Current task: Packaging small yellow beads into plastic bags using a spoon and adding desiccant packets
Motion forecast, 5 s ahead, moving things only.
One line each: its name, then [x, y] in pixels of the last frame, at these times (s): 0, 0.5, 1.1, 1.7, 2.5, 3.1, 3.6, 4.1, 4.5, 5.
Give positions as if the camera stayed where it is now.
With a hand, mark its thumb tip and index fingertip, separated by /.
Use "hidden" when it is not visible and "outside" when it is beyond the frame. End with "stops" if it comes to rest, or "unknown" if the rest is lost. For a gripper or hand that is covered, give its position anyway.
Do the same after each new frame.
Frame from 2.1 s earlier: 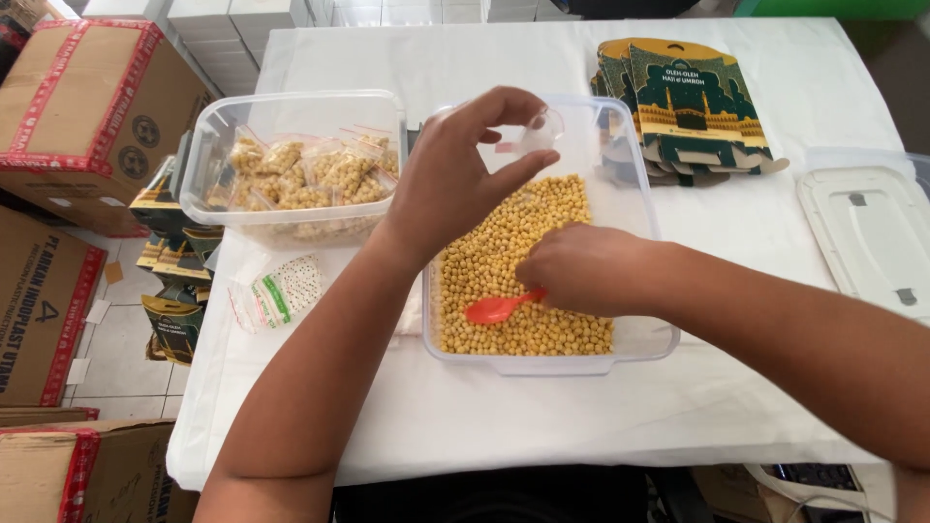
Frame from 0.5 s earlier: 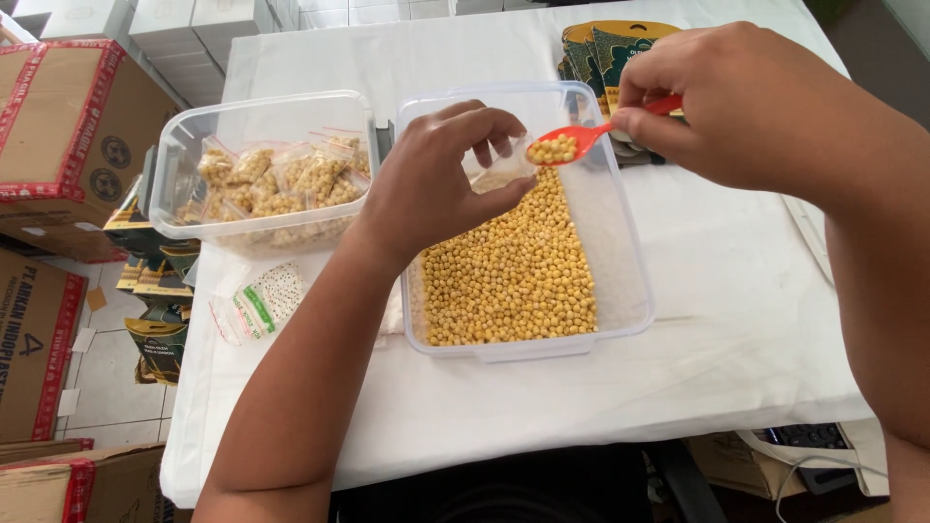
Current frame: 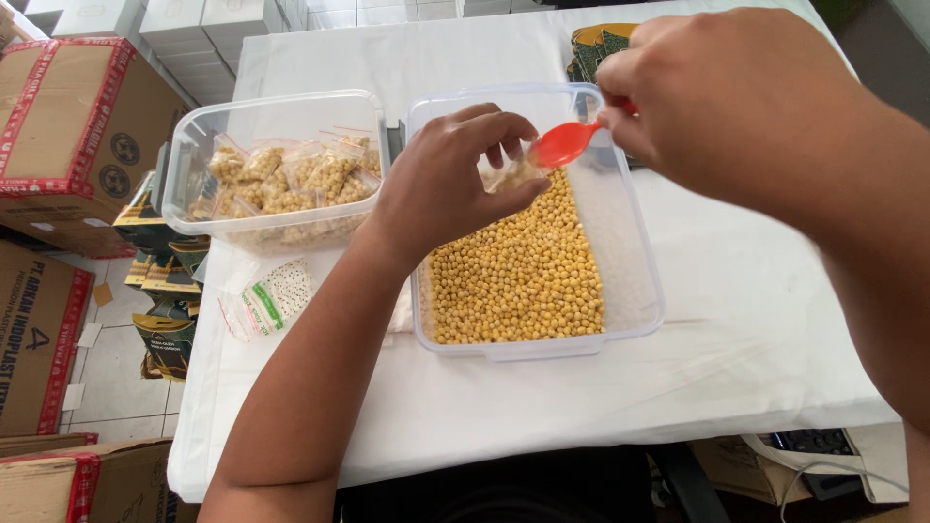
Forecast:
red plastic spoon: [596, 126] [540, 219] [529, 247] [645, 119] [600, 122] [597, 132] [557, 212] [495, 306] [556, 226] [629, 117]
small clear zip bag: [511, 169] [502, 114] [478, 98] [512, 143] [516, 155] [512, 157] [504, 117] [495, 103] [492, 107] [514, 154]
left hand: [546, 184]/[531, 151] [513, 108]/[502, 83] [493, 99]/[483, 74] [547, 164]/[520, 122] [555, 179]/[530, 130] [553, 169]/[531, 142] [526, 129]/[512, 108] [506, 110]/[506, 91] [514, 119]/[508, 98] [550, 169]/[524, 137]
right hand: [608, 116]/[655, 131] [537, 189]/[553, 226] [541, 236]/[567, 249] [666, 111]/[664, 118] [615, 113]/[635, 123] [644, 124]/[642, 141] [592, 191]/[579, 215] [511, 287]/[515, 303] [569, 215]/[583, 227] [645, 111]/[639, 105]

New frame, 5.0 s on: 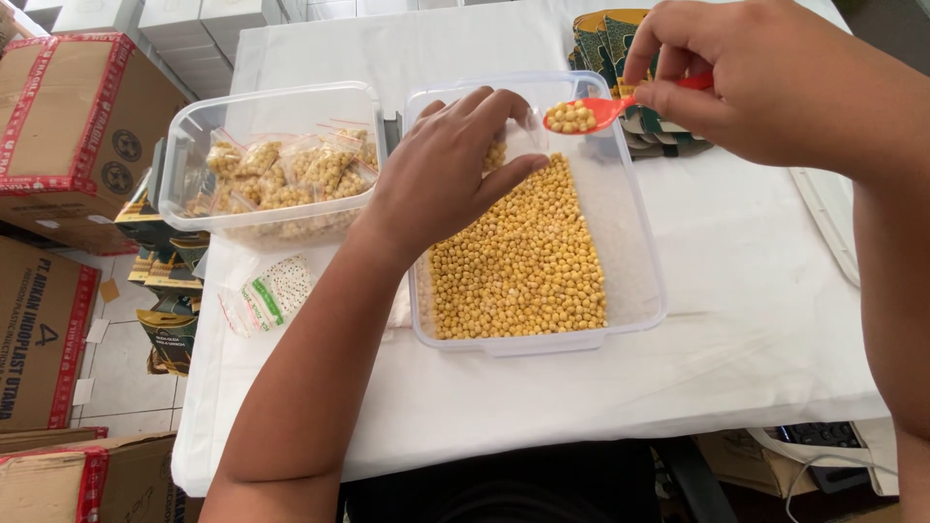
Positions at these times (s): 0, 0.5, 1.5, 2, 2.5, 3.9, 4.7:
red plastic spoon: [629, 102] [621, 105] [624, 79] [533, 287] [645, 116] [506, 269] [506, 269]
small clear zip bag: [511, 142] [514, 144] [514, 135] [501, 100] [511, 132] [500, 120] [516, 121]
left hand: [549, 157]/[522, 125] [549, 160]/[522, 127] [544, 151]/[517, 130] [515, 107]/[507, 92] [542, 145]/[521, 123] [494, 81]/[483, 87] [500, 102]/[485, 111]
right hand: [647, 96]/[642, 90] [637, 100]/[637, 106] [656, 64]/[698, 106] [541, 275]/[561, 291] [669, 111]/[667, 116] [525, 85]/[534, 97] [517, 101]/[525, 103]

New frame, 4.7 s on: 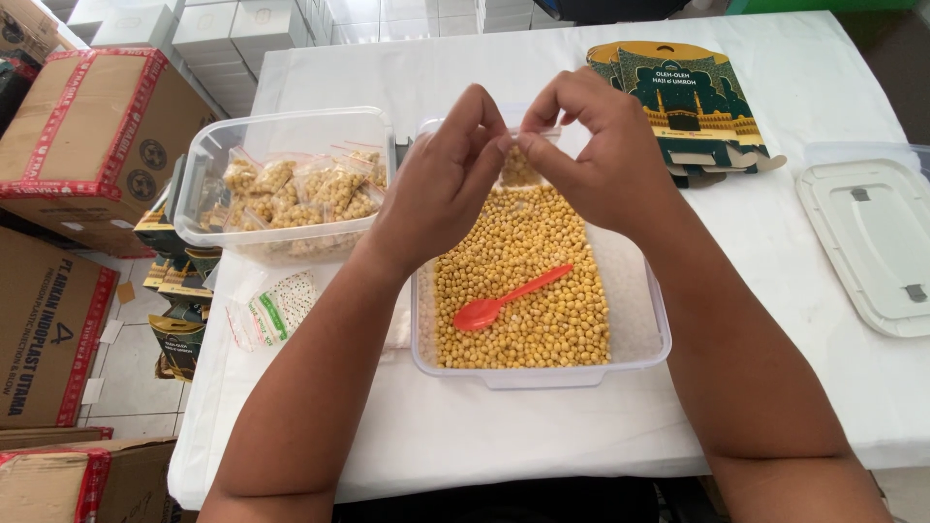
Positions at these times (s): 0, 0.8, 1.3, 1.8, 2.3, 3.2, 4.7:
small clear zip bag: [523, 157] [498, 135] [256, 162] hidden hidden hidden hidden
left hand: [507, 139]/[493, 147] [502, 143]/[469, 85] [245, 134]/[199, 79] [278, 242]/[260, 213] [362, 346]/[373, 340] [443, 165]/[447, 179] [494, 143]/[509, 186]
right hand: [524, 137]/[532, 139] [545, 91]/[550, 95] [531, 109]/[543, 118] [529, 109]/[534, 126] [540, 104]/[551, 107] [509, 190]/[520, 185] [493, 174]/[509, 183]

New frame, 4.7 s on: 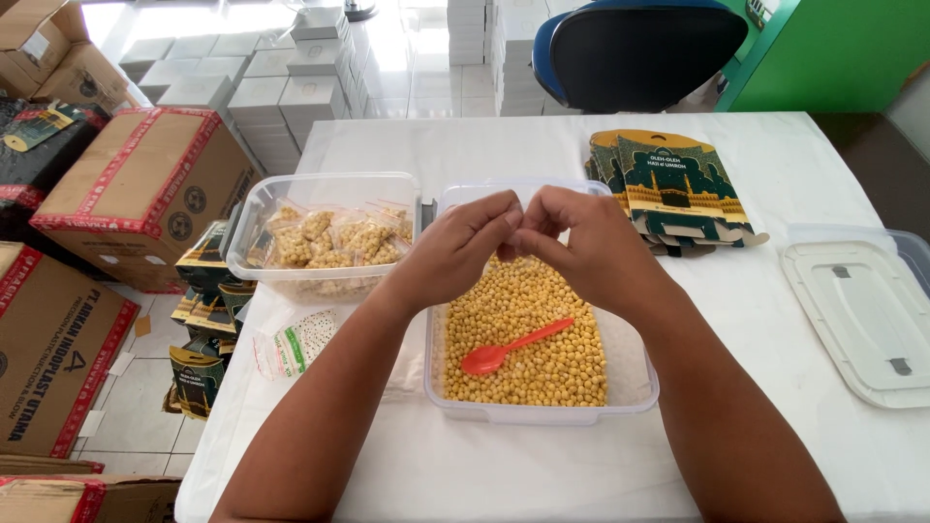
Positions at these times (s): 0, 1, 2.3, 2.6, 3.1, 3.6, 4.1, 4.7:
red plastic spoon: [516, 344] [516, 344] [515, 345] [517, 351] [516, 325] [529, 324] [618, 227] [610, 232]
small clear zip bag: [511, 241] [528, 223] [514, 227] [511, 229] [511, 230] [507, 224] [513, 243] [515, 248]
left hand: [511, 210]/[522, 245] [529, 245]/[543, 196] [534, 250]/[527, 208] [530, 248]/[525, 209] [529, 250]/[525, 209] [533, 244]/[525, 199] [545, 265]/[529, 224] [549, 271]/[536, 231]
right hand: [509, 235]/[521, 243] [528, 207]/[538, 228] [538, 348]/[541, 338] [524, 356]/[529, 342] [530, 318]/[530, 329] [538, 318]/[538, 326] [635, 230]/[634, 232] [631, 234]/[626, 242]

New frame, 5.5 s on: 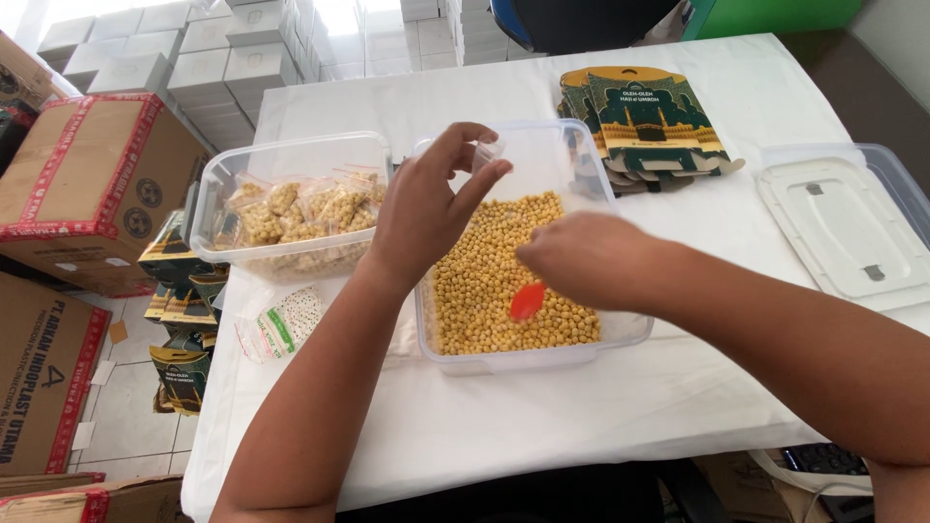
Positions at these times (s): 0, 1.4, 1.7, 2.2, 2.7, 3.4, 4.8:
red plastic spoon: [539, 286] [580, 157] [571, 156] [526, 273] [515, 295] [582, 161] [578, 159]
small clear zip bag: [487, 160] [500, 195] [497, 192] [488, 170] [476, 165] [492, 191] [492, 188]
left hand: [511, 165]/[495, 142] [537, 217]/[515, 172] [535, 214]/[514, 176] [503, 161]/[495, 143] [494, 158]/[485, 138] [526, 211]/[514, 171] [523, 207]/[508, 171]
right hand: [547, 276]/[553, 286] [610, 148]/[616, 164] [594, 152]/[603, 162] [549, 272]/[537, 269] [525, 290]/[541, 299] [609, 159]/[596, 167] [601, 154]/[593, 168]

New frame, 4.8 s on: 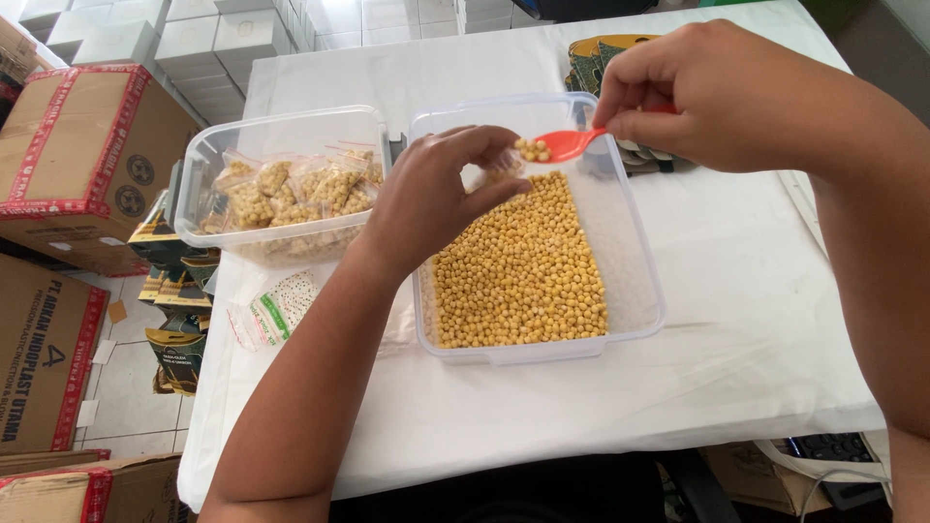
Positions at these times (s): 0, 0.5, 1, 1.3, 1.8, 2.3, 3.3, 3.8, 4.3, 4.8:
red plastic spoon: [594, 134] [608, 122] [588, 131] [598, 157] [513, 299] stops
small clear zip bag: [498, 166] [498, 158] [496, 176] [507, 178] [487, 190] [499, 166] [515, 166] [465, 142] hidden hidden
left hand: [532, 187]/[516, 147] [526, 179]/[519, 142] [538, 197]/[523, 154] [528, 176]/[512, 158] [532, 176]/[476, 164] [500, 133]/[489, 147] [511, 147]/[497, 149] [434, 108]/[436, 118] [265, 144]/[250, 112] [368, 298]/[373, 273]
right hand: [619, 128]/[609, 143] [631, 126]/[626, 131] [617, 128]/[610, 140] [618, 154]/[618, 163] [517, 163]/[515, 168] [515, 132]/[524, 137] [518, 151]/[527, 152] [521, 145]/[537, 149] [512, 159]/[532, 167] [514, 162]/[535, 166]

